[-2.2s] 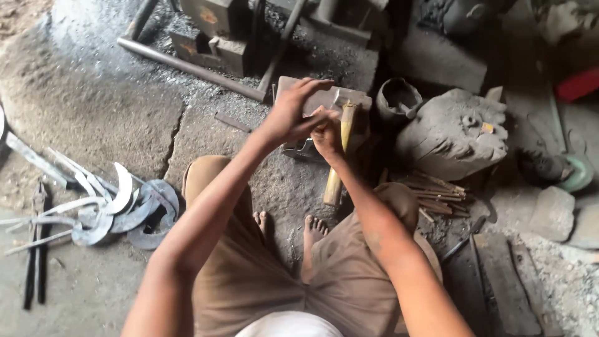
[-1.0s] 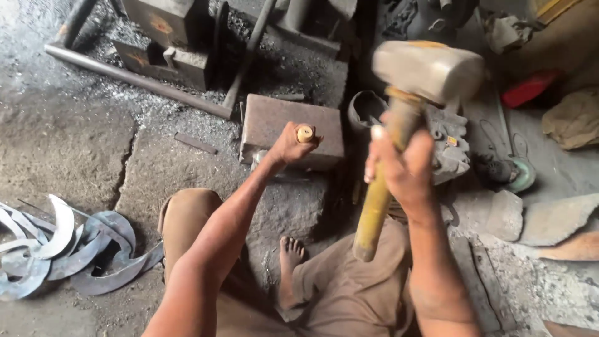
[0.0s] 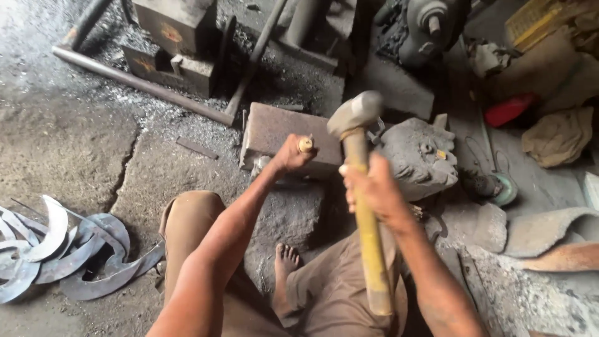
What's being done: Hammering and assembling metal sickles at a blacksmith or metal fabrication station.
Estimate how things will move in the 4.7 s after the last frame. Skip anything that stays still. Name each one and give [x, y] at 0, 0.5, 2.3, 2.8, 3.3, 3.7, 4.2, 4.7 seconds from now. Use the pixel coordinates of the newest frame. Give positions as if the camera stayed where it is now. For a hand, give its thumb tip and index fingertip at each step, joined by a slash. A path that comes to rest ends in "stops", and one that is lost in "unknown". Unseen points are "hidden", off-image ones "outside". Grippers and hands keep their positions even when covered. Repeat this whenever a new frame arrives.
yellow-handled hammer: [361, 178] [347, 189] hidden hidden [523, 304] [524, 302] [525, 178] [387, 218]
sickle with wooden handle: [303, 149] [297, 146] [306, 192] stops
short flat metal bar: [197, 148] [197, 148] [209, 138] [257, 111] [321, 132] [322, 132] [320, 131] [246, 92]
left hand: [316, 152]/[308, 154] [313, 146]/[305, 150] [213, 133]/[194, 141] [261, 121]/[258, 116] [323, 139]/[323, 131] [325, 139]/[322, 132] [319, 138]/[323, 130] [252, 101]/[258, 97]
right hand: [343, 170]/[349, 166] [327, 171]/[333, 173] unknown

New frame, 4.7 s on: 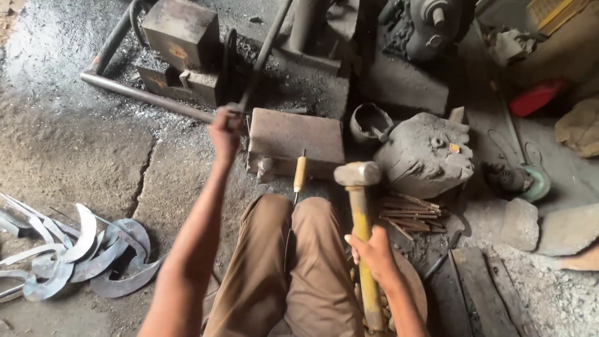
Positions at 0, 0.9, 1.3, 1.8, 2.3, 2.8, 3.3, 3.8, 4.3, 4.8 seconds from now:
yellow-handled hammer: [361, 225] [326, 185] [317, 176] [332, 186] [321, 183] [371, 167] [321, 197] [327, 193] [431, 128] [340, 144]
sickle with wooden handle: [296, 198] [292, 197] [288, 197] [289, 191] [287, 194] [280, 174] [266, 169] [276, 174] [271, 179] [282, 188]
short flat metal bar: [234, 110] [167, 148] stops
left hand: [238, 118]/[243, 113] [303, 183]/[293, 183] [300, 178]/[289, 183] [299, 167]/[290, 174] [298, 172]/[290, 179] [305, 165]/[296, 171] [296, 167]/[294, 165] [297, 168]/[295, 167] [287, 167]/[282, 166] [288, 169]/[291, 187]
right hand: [345, 235]/[352, 236] [323, 167]/[324, 184] [311, 164]/[316, 178] [331, 184]/[330, 198] [315, 170]/[321, 188] [366, 171]/[353, 181] [311, 193]/[313, 200] [308, 185]/[318, 200] [393, 124]/[401, 125] [324, 137]/[326, 145]

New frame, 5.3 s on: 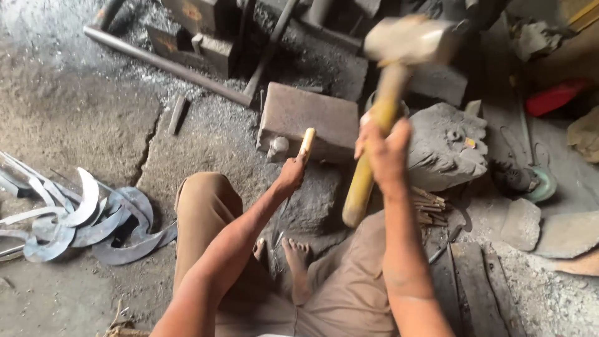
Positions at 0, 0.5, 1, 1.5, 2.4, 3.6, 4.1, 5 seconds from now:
yellow-handled hammer: [384, 112] [344, 148] [334, 159] [337, 166] [345, 160] [384, 101] [384, 105] [353, 144]
sickle with wooden handle: [297, 171] [296, 169] [296, 171] [291, 175] [303, 146] [311, 159] [313, 161] [308, 168]
left hand: [303, 150]/[302, 169] [301, 152]/[302, 168] [301, 150]/[301, 169] [304, 143]/[301, 157] [299, 164]/[299, 148] [315, 165]/[315, 182] [318, 168]/[317, 184] [314, 171]/[315, 187]
right hand: [362, 121]/[366, 121] [328, 152]/[335, 153] [322, 160]/[330, 161] [328, 164]/[336, 162] [334, 158]/[342, 160] [347, 126]/[352, 131] [357, 123]/[360, 129] [344, 146]/[352, 146]

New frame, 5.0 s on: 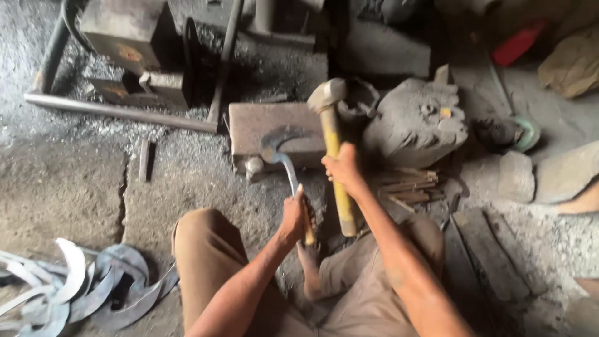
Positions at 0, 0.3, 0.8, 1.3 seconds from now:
yellow-handled hammer: [334, 150] [378, 109] [366, 115] [364, 126]
right hand: [325, 153]/[334, 152] [339, 142]/[346, 144] [343, 130]/[347, 141] [344, 139]/[349, 145]

